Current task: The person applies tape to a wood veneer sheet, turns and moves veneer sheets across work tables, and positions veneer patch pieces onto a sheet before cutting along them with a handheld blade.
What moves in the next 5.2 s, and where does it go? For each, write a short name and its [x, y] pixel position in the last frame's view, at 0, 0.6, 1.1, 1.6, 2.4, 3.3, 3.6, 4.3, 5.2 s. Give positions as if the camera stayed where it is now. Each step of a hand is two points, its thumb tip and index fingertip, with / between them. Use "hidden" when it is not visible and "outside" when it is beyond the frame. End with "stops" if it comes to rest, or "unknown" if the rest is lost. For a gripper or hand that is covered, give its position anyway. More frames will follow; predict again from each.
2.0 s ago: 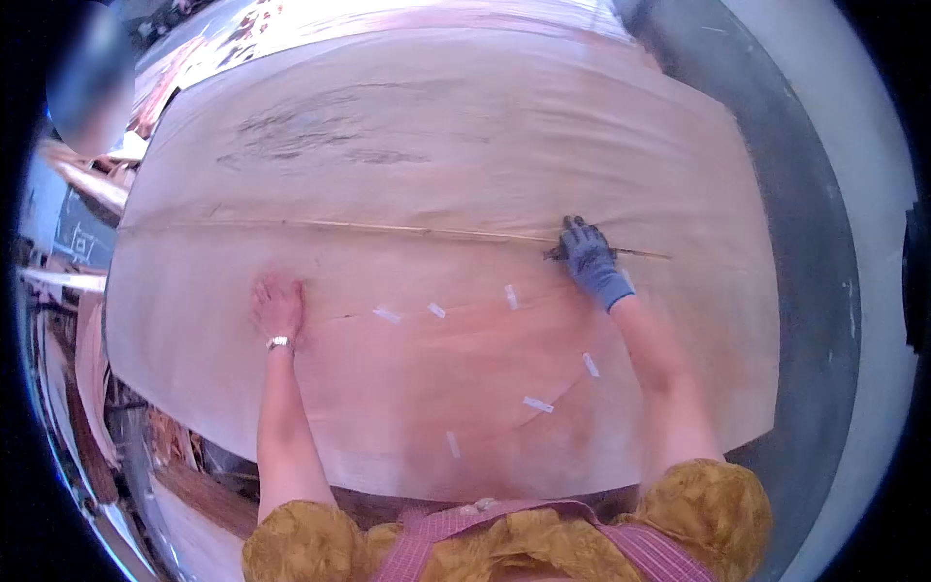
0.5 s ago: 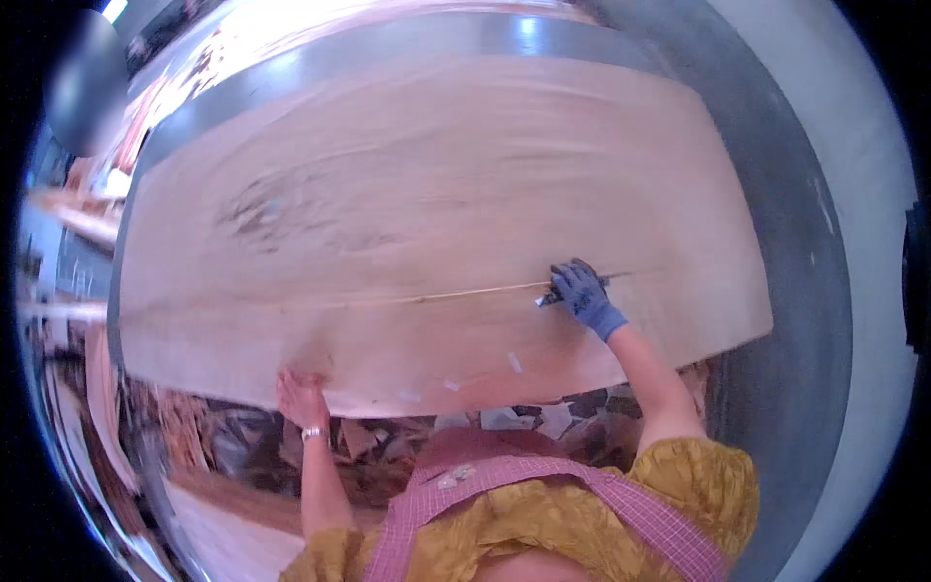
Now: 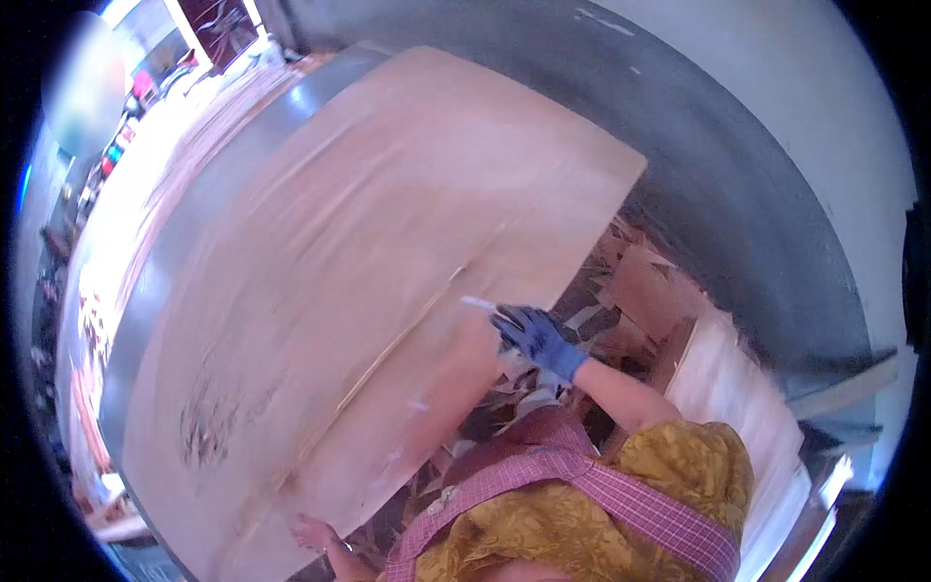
utility knife: [512, 338] [690, 288] [691, 193] [645, 131] [510, 108] [467, 90] [467, 34] [422, 88] [410, 66]
large taped veneer sheet: [342, 284] [342, 284] [342, 284] [342, 284] [400, 281] [390, 299] [378, 310] stops
left hand: [294, 516]/[288, 527] [589, 221]/[577, 192] [554, 134]/[531, 125] [555, 142]/[532, 132] [574, 133]/[547, 130] [545, 158]/[530, 159] [485, 103]/[472, 113] [389, 34]/[371, 45] [391, 33]/[374, 42]
right hand: [508, 343]/[496, 320] [690, 292]/[688, 277] [691, 196]/[686, 188] [650, 135]/[639, 128] [507, 106]/[494, 105] [465, 91]/[452, 90] [465, 34]/[454, 33] [417, 88]/[424, 82] [402, 63]/[406, 66]

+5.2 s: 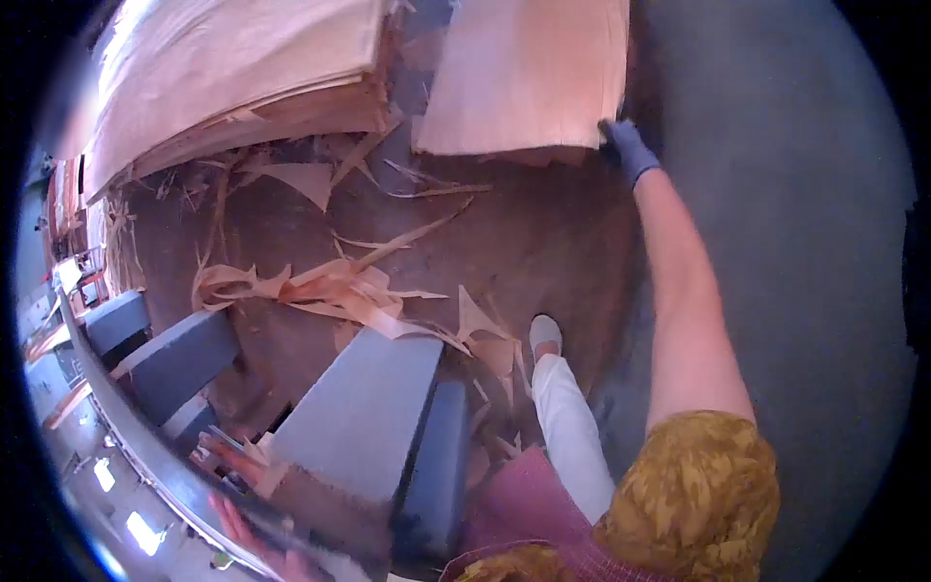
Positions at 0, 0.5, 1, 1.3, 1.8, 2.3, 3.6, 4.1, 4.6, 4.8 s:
utility knife: [607, 143] [622, 482] [587, 579] outside outside outside outside outside [171, 558] [169, 537]
bundle of small veneer sheets: [527, 70] [529, 505] outside outside outside outside outside [193, 572] [167, 555] [169, 550]
left hand: [284, 554]/[224, 498] outside outside outside outside outside outside outside outside outside
right hand: [599, 118]/[603, 125] [607, 485]/[637, 463] [589, 569]/[601, 561] outside outside outside unknown

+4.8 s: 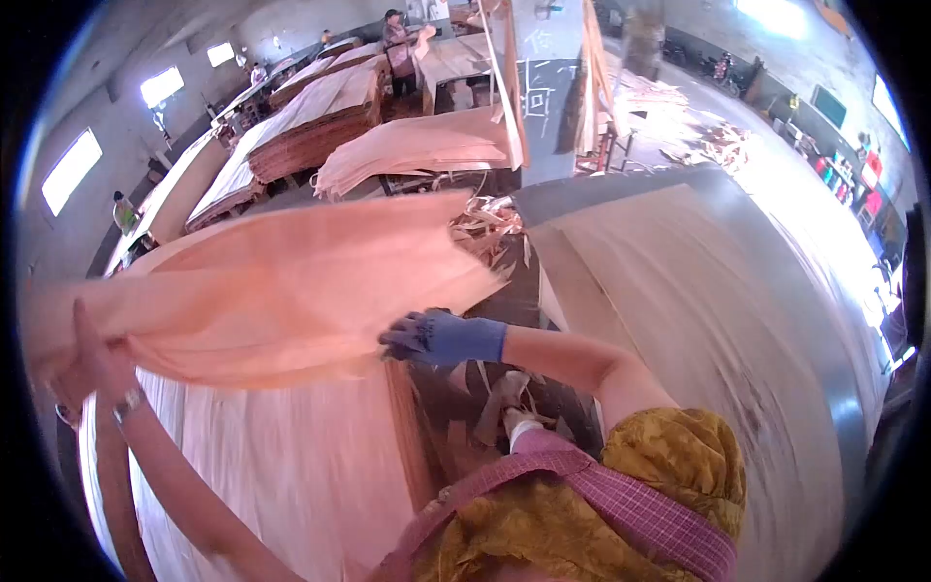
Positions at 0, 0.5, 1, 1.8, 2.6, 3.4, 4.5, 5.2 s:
utility knife: [396, 346] [435, 190] [404, 164] [382, 157] [372, 205] [377, 208] [348, 184] [326, 159]
bundle of small veneer sheets: [276, 291] [289, 152] [294, 187] [307, 119] [323, 213] [334, 215] [322, 209] [300, 152]
veneer patch sheet: hidden hidden hidden hidden hidden hidden [330, 215] [306, 170]
left hand: [84, 310]/[87, 299] [259, 75]/[255, 80] [223, 128]/[218, 134] [308, 122]/[306, 117] [347, 225]/[345, 222] [340, 235]/[337, 230] [334, 246]/[331, 240] [322, 177]/[315, 176]
right hand: [401, 354]/[386, 337] [433, 192]/[428, 188] [403, 165]/[403, 164] [382, 156]/[379, 160] [373, 206]/[371, 206] [373, 210]/[381, 208] [341, 189]/[345, 190] [326, 158]/[325, 161]

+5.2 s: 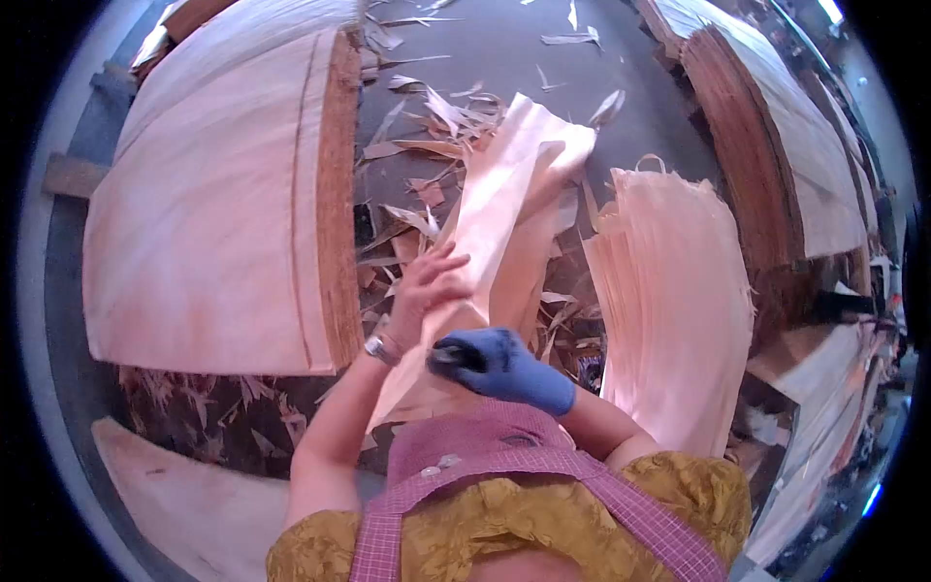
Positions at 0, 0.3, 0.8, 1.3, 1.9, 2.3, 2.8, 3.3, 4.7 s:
utility knife: [454, 356] [537, 309] [165, 426] [106, 437] [120, 502] [162, 558] [180, 569] [147, 515] [147, 514]
veneer patch sheet: [473, 247] [285, 336] [200, 465] [258, 511] [211, 503] [219, 520] [220, 529] [218, 536] [233, 545]
left hand: [456, 303]/[466, 275] [143, 397]/[130, 365] outside outside outside [260, 576]/[257, 574] [238, 571]/[247, 565] [213, 571]/[217, 567] [225, 570]/[232, 570]
right hand: [449, 362]/[445, 355] [500, 328]/[522, 275] [168, 428]/[160, 423] [109, 437]/[106, 438] [121, 501]/[121, 503] [164, 559]/[165, 558] [182, 572]/[184, 577] [147, 516]/[147, 520] [147, 511]/[150, 518]

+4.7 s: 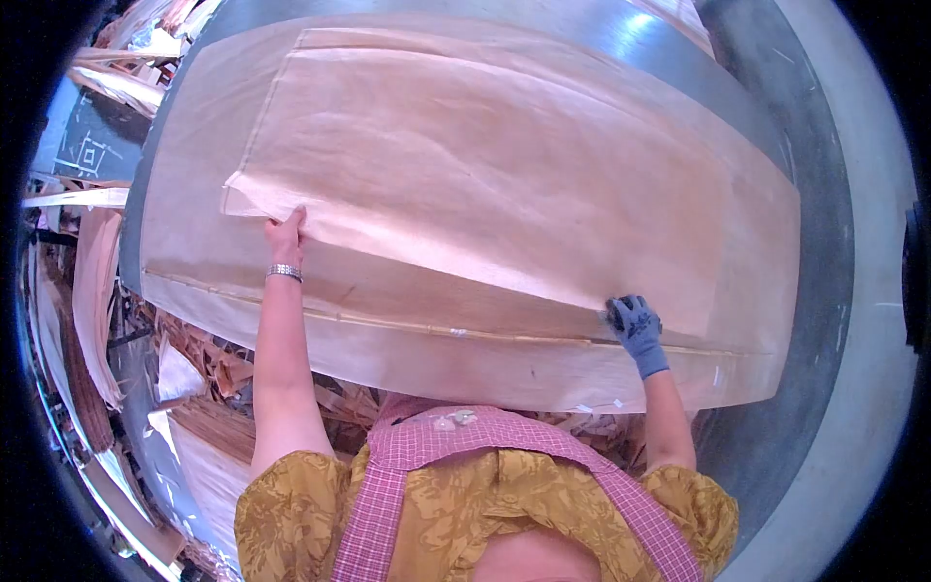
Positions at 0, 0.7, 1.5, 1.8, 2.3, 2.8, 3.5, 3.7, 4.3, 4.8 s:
utility knife: [617, 313] [479, 185] [266, 140] [282, 182] [384, 248] [568, 287] [747, 276] [686, 230] [356, 104] [322, 99]
veneer patch sheet: [473, 175] [577, 221] stops
left hand: [304, 206]/[290, 208] [291, 182]/[274, 166] [254, 152]/[252, 132] [259, 150]/[257, 131] [314, 164]/[303, 140] [522, 230]/[524, 186] [552, 258]/[553, 211] [562, 251]/[551, 209] [286, 133]/[243, 109] [289, 134]/[267, 90]
right hand: [613, 320]/[612, 301] [481, 196]/[473, 175] [267, 145]/[276, 135] [289, 195]/[296, 186] [395, 259]/[390, 246] [573, 304]/[562, 293] [744, 281]/[740, 278] [684, 234]/[682, 226] [362, 105]/[353, 102] [322, 103]/[331, 100]

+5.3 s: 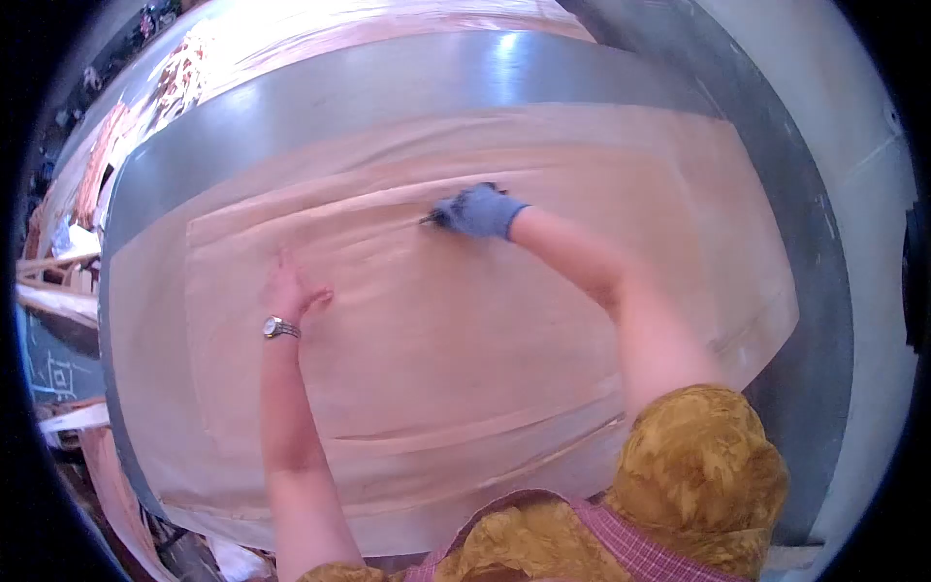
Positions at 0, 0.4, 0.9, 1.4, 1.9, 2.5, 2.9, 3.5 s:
utility knife: [441, 215] [617, 220] [702, 288] [700, 353] [707, 364] [634, 306] [634, 303] [643, 302]
veneer offcut strip: hidden hidden hidden [616, 172] [611, 164] [583, 178] [592, 250] [243, 393]
left hand: [324, 282]/[289, 238] [475, 260]/[450, 213] [686, 290]/[677, 248] [624, 191]/[623, 167] [571, 166]/[576, 146] [563, 177]/[564, 163] [620, 257]/[620, 250] [193, 413]/[180, 393]
right hand: [439, 221]/[448, 216] [622, 223]/[618, 222] [709, 296]/[706, 287] [699, 352]/[695, 333] [707, 361]/[703, 351] [639, 308]/[638, 294] [637, 306]/[638, 292] [647, 303]/[649, 283]

